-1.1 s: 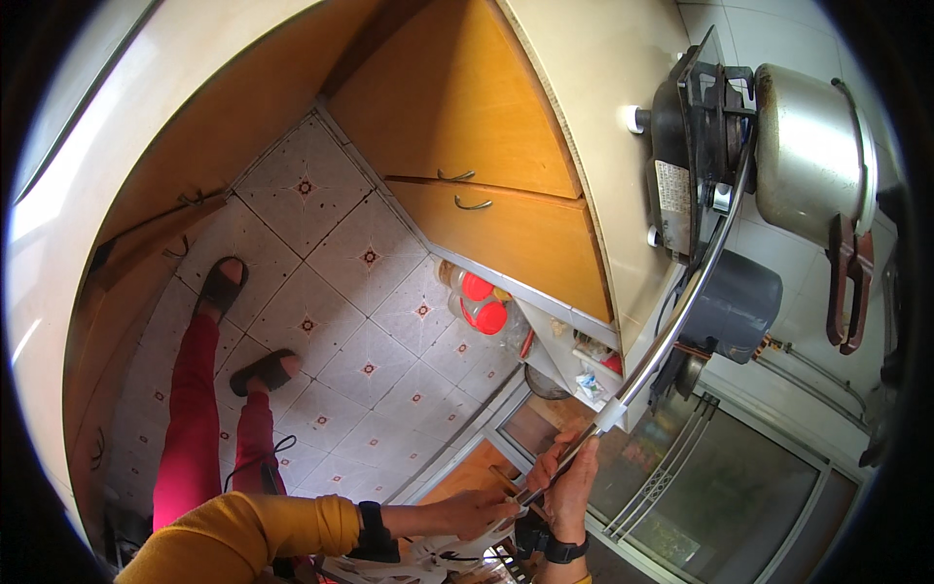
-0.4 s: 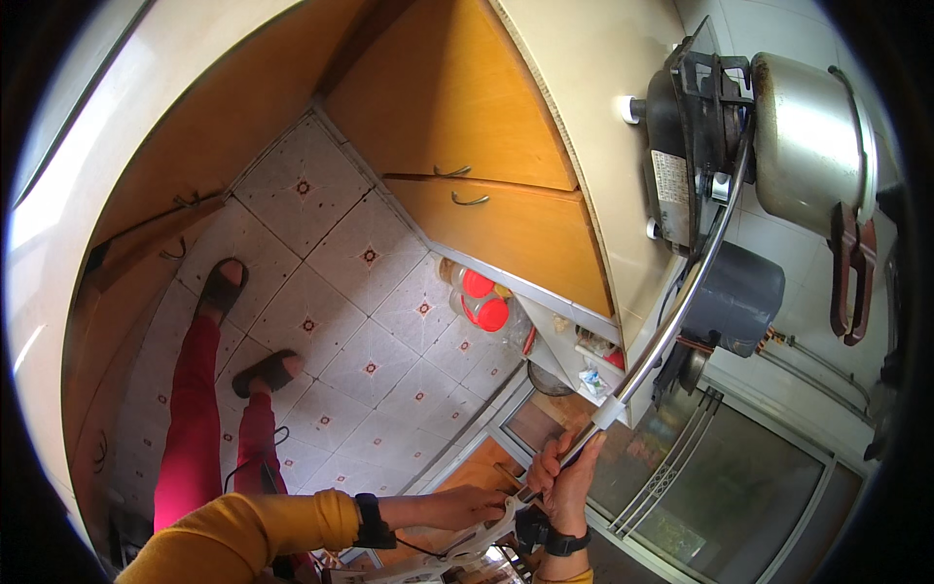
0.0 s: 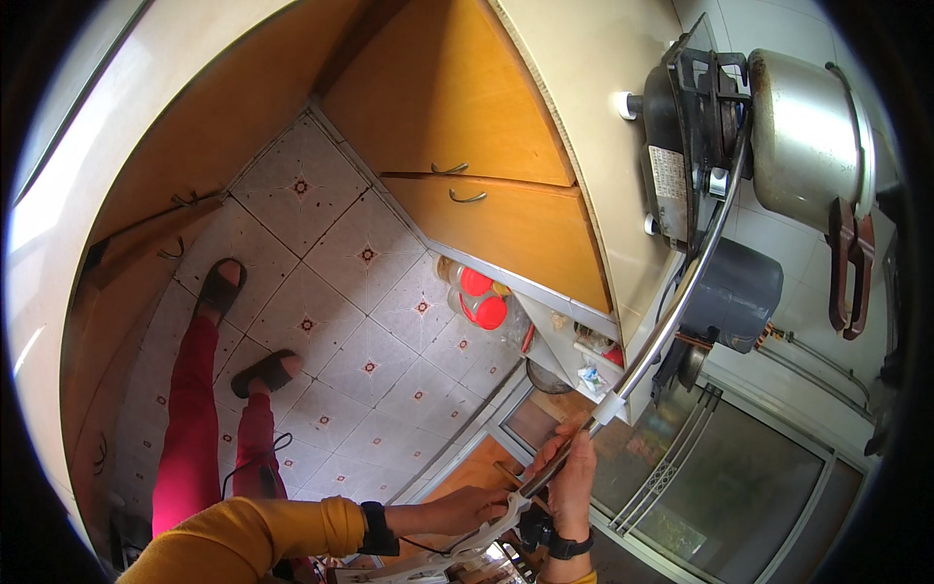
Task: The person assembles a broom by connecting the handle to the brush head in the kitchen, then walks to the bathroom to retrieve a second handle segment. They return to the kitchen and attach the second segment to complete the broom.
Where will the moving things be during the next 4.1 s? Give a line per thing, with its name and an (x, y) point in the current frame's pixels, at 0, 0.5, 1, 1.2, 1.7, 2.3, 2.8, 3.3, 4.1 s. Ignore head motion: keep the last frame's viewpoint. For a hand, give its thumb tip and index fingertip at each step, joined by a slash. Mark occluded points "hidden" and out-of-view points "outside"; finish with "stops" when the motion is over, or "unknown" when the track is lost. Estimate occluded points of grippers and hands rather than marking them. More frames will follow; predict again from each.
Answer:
pale plastic broom head: (451, 558) (447, 559) (435, 559) (432, 560) (429, 558) (423, 561) (411, 564) (412, 564) (419, 564)
left hand: (508, 509)/(505, 509) (507, 522)/(513, 507) (519, 513)/(511, 494) (517, 511)/(511, 494) (520, 518)/(520, 496) (519, 517)/(516, 495) (509, 512)/(518, 484) (531, 505)/(517, 491) (531, 505)/(522, 492)

